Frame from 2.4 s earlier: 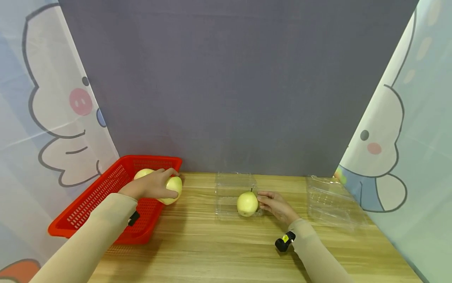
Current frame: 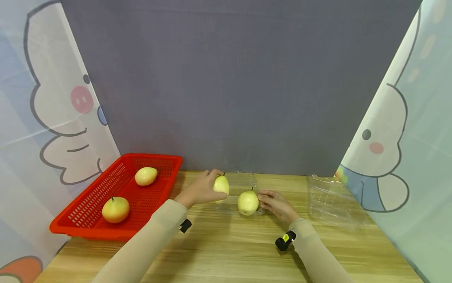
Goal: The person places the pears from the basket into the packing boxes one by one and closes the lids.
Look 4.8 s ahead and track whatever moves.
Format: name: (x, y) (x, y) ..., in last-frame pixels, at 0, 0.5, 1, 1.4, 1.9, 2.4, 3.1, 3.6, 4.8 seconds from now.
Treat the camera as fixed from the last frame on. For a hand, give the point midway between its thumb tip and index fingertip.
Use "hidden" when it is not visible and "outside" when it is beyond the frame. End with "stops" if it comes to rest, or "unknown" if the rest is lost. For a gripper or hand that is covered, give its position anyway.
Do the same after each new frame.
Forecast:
pale yellow pear: (220, 188) (225, 192) (227, 194) (228, 195) (229, 197) (229, 199) stops
left hand: (223, 187) (229, 188) (230, 192) (232, 193) (234, 196) (234, 199) (233, 201) (231, 194) (215, 176)

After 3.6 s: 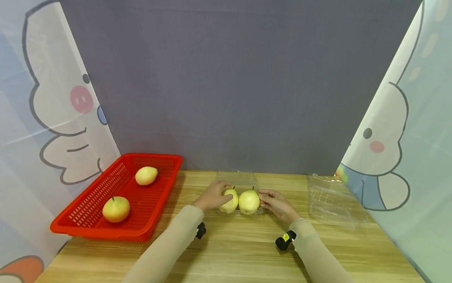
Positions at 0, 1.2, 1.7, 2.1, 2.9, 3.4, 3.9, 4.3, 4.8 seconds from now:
left hand: (231, 193) (215, 175) (212, 178) (213, 181) (215, 182) (217, 181) stops

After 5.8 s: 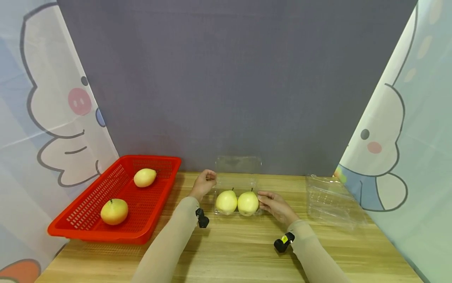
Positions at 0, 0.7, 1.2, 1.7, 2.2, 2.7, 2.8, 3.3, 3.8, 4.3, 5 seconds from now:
left hand: (214, 181) (213, 186) (212, 186) (213, 184) (214, 189) stops
right hand: (259, 199) (259, 199) (259, 199) (259, 199) (259, 199) (259, 198) (259, 198) (262, 198) (264, 206) stops

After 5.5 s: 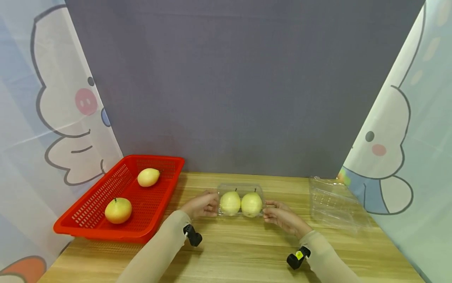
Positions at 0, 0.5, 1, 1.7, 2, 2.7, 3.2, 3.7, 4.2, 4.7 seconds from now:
left hand: (217, 202) (217, 209) (218, 211) stops

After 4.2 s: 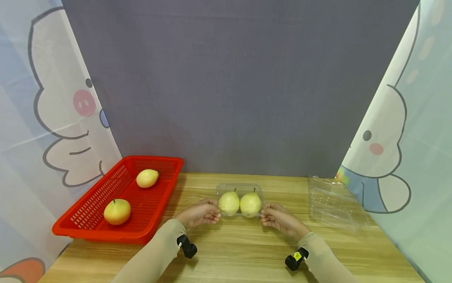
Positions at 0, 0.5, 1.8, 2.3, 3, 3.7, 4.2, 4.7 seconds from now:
pale yellow pear: (229, 204) (229, 204) (229, 204) (229, 204) (229, 204) (230, 203) (228, 202) (222, 198)
pale yellow pear: (250, 204) (250, 204) (250, 204) (250, 204) (250, 204) (250, 204) (248, 204) (241, 200)
clear plastic clamshell box: (239, 201) (240, 201) (240, 201) (240, 200) (240, 201) (240, 200) (238, 200) (231, 197)
left hand: (217, 213) (217, 213) (226, 202) (227, 203) (227, 204) (227, 204) (225, 202) (218, 199)
right hand: (263, 215) (263, 215) (263, 215) (263, 215) (263, 203) (257, 207) (254, 206) (246, 202)

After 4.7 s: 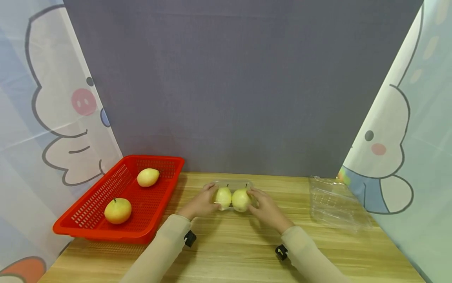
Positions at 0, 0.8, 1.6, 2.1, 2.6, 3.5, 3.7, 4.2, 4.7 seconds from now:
pale yellow pear: (222, 198) (216, 193) (209, 186) (207, 184) (206, 183) (204, 180) stops
pale yellow pear: (242, 200) (235, 195) (226, 188) (224, 185) (223, 184) (221, 181) stops
clear plastic clamshell box: (232, 197) (225, 191) (218, 185) (215, 182) (214, 181) stops
left hand: (218, 199) (210, 194) (201, 187) (198, 185) (197, 183) (194, 182) (194, 182) (196, 182) (200, 184)
right hand: (247, 202) (239, 198) (230, 190) (227, 187) (226, 186) (225, 185) (225, 185) (226, 187) (233, 185)

